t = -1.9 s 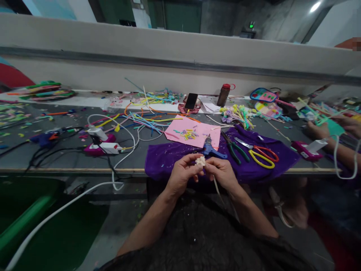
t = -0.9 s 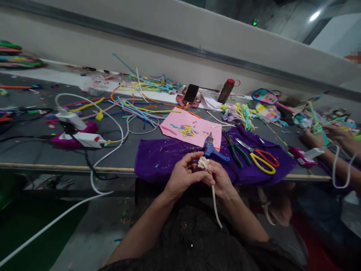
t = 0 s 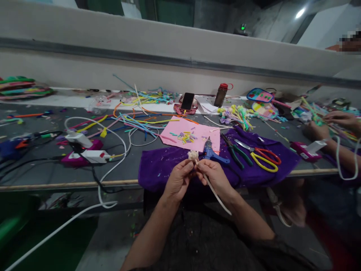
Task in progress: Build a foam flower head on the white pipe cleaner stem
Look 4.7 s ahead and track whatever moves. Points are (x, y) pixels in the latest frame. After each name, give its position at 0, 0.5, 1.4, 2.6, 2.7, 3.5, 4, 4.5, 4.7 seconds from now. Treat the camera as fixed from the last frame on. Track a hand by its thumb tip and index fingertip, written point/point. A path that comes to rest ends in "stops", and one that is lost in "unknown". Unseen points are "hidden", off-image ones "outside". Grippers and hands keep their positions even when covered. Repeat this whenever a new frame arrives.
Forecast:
cream flower on white pipe cleaner stem: (193, 157) (191, 157) (193, 146) (185, 149) (185, 151) (190, 162) stops
red and yellow handled scissors: (258, 155) (258, 155) (255, 151) (234, 166) (227, 171) (207, 185) stops
left hand: (194, 164)/(197, 160) (197, 163)/(196, 161) (198, 151)/(196, 150) (188, 154)/(190, 154) (188, 156)/(190, 157) (196, 168)/(196, 170) (196, 167)/(196, 172) (196, 170)/(195, 170) (195, 170)/(195, 169)
right hand: (198, 165)/(196, 171) (196, 166)/(195, 172) (264, 158)/(259, 148) (226, 175)/(226, 153) (220, 179)/(220, 159) (205, 191)/(208, 169) stops

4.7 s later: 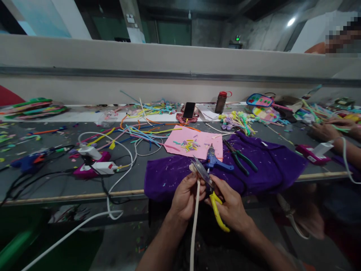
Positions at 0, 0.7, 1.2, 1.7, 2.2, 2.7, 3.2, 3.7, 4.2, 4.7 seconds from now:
cream flower on white pipe cleaner stem: (193, 169) (193, 169) (193, 169) (189, 168) (188, 166) (188, 167) (188, 168) (187, 167) stops
red and yellow handled scissors: (211, 193) (212, 194) (212, 192) (211, 193) (209, 192) (209, 190) (209, 191) (209, 189) (213, 190) (220, 188)
left hand: (200, 178)/(200, 177) (199, 176)/(201, 180) (199, 176)/(201, 177) (196, 174)/(196, 174) (195, 172)/(194, 171) (195, 172)/(195, 171) (195, 171)/(194, 172) (195, 170)/(195, 171) (193, 170)/(192, 168) (193, 170)/(191, 170)

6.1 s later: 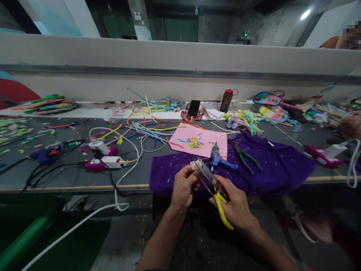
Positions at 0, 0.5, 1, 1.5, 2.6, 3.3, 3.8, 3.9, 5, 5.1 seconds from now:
cream flower on white pipe cleaner stem: (195, 166) (194, 166) (194, 166) (191, 165) (190, 164) (192, 163) (184, 160) (183, 159) (200, 167) (201, 167)
red and yellow handled scissors: (215, 193) (216, 192) (216, 192) (224, 193) (220, 196) (238, 188) (249, 158) (252, 154) (258, 160) (258, 160)
left hand: (201, 171)/(199, 171) (201, 171)/(198, 172) (200, 171)/(197, 171) (197, 170)/(194, 170) (197, 170)/(190, 169) (192, 170)/(193, 173) (184, 165)/(187, 168) (183, 164)/(187, 169) (201, 171)/(205, 177) (201, 172)/(205, 179)
right hand: (214, 198)/(215, 177) (213, 199)/(214, 178) (213, 198)/(213, 178) (218, 199)/(219, 177) (215, 202)/(216, 181) (228, 192)/(228, 175) (250, 162)/(251, 147) (254, 156)/(253, 146) (206, 176)/(204, 162) (207, 175)/(204, 163)

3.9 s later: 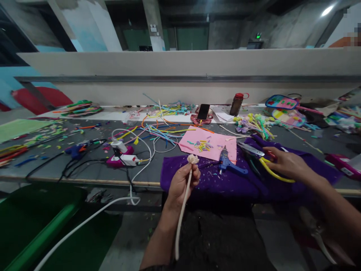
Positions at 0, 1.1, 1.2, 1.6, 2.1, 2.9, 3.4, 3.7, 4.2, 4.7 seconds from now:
cream flower on white pipe cleaner stem: (193, 160) (209, 168) (210, 168) (211, 170) (195, 159) (194, 161) (193, 161) (195, 160) (195, 165) (203, 172)
red and yellow handled scissors: (263, 159) (269, 165) stops
left hand: (193, 165)/(196, 170) (209, 172)/(213, 179) (210, 173)/(213, 180) (211, 175)/(214, 181) (199, 165)/(201, 166) (200, 166)/(201, 163) (198, 166)/(199, 164) (199, 167)/(202, 163) (200, 170)/(201, 166) (207, 179)/(205, 174)
right hand: (265, 161)/(264, 151) (214, 177)/(213, 164) (215, 176)/(213, 165) (216, 173)/(213, 166) (209, 176)/(206, 177) (200, 172)/(202, 180) (199, 172)/(201, 179) (201, 171)/(202, 176) (200, 176)/(200, 178) (206, 184)/(204, 184)

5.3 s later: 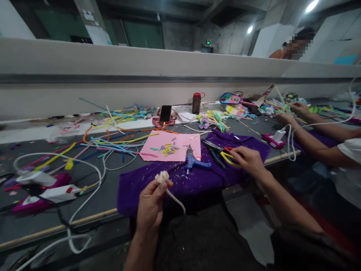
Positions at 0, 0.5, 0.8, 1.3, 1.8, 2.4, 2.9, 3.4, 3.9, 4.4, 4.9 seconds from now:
blue hot glue gun: (191, 160) (191, 160) (191, 160) (191, 160) (202, 143) (201, 143) (198, 145) (194, 153) (193, 157) (196, 160) (196, 160)
green-handled long-nose pliers: (215, 154) (215, 154) (215, 154) (215, 154) (215, 154) (215, 154) (215, 154) (215, 154) (215, 154) (212, 150) (226, 149)
right hand: (232, 155)/(230, 156) (227, 156)/(225, 150) (228, 156)/(227, 148) (211, 161)/(209, 153) (210, 148)/(207, 147) (208, 153)/(205, 150) (202, 159)/(199, 154) (201, 162)/(201, 153) (197, 164)/(198, 157) (213, 162)/(215, 156) (229, 154)/(227, 154)

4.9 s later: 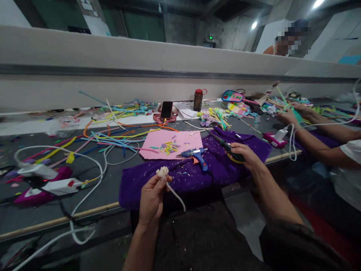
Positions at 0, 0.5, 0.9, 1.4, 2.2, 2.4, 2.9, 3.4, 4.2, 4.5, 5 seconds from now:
cream flower on white pipe cleaner stem: (163, 173) (155, 176) (151, 183) (154, 185) (152, 186) (151, 186) (154, 184) (158, 184) stops
green-handled long-nose pliers: (227, 147) (194, 173) (181, 201) (178, 208) (174, 215) (167, 219) (174, 212) (176, 205) (174, 210) stops
left hand: (167, 178)/(167, 176) (158, 181)/(159, 180) (152, 190)/(154, 188) (152, 194)/(154, 192) (152, 195)/(152, 198) (152, 195)/(152, 198) (153, 193)/(154, 194) (157, 193)/(159, 191) (157, 194)/(160, 192) (158, 193)/(160, 193) (155, 193)/(157, 190)
right hand: (230, 151)/(228, 152) (217, 185)/(216, 178) (211, 207)/(212, 202) (209, 214)/(211, 209) (209, 216)/(208, 212) (205, 222)/(203, 215) (207, 215)/(207, 211) (207, 212)/(207, 208) (207, 216)/(208, 214) (208, 213)/(209, 213) (205, 221)/(210, 212)

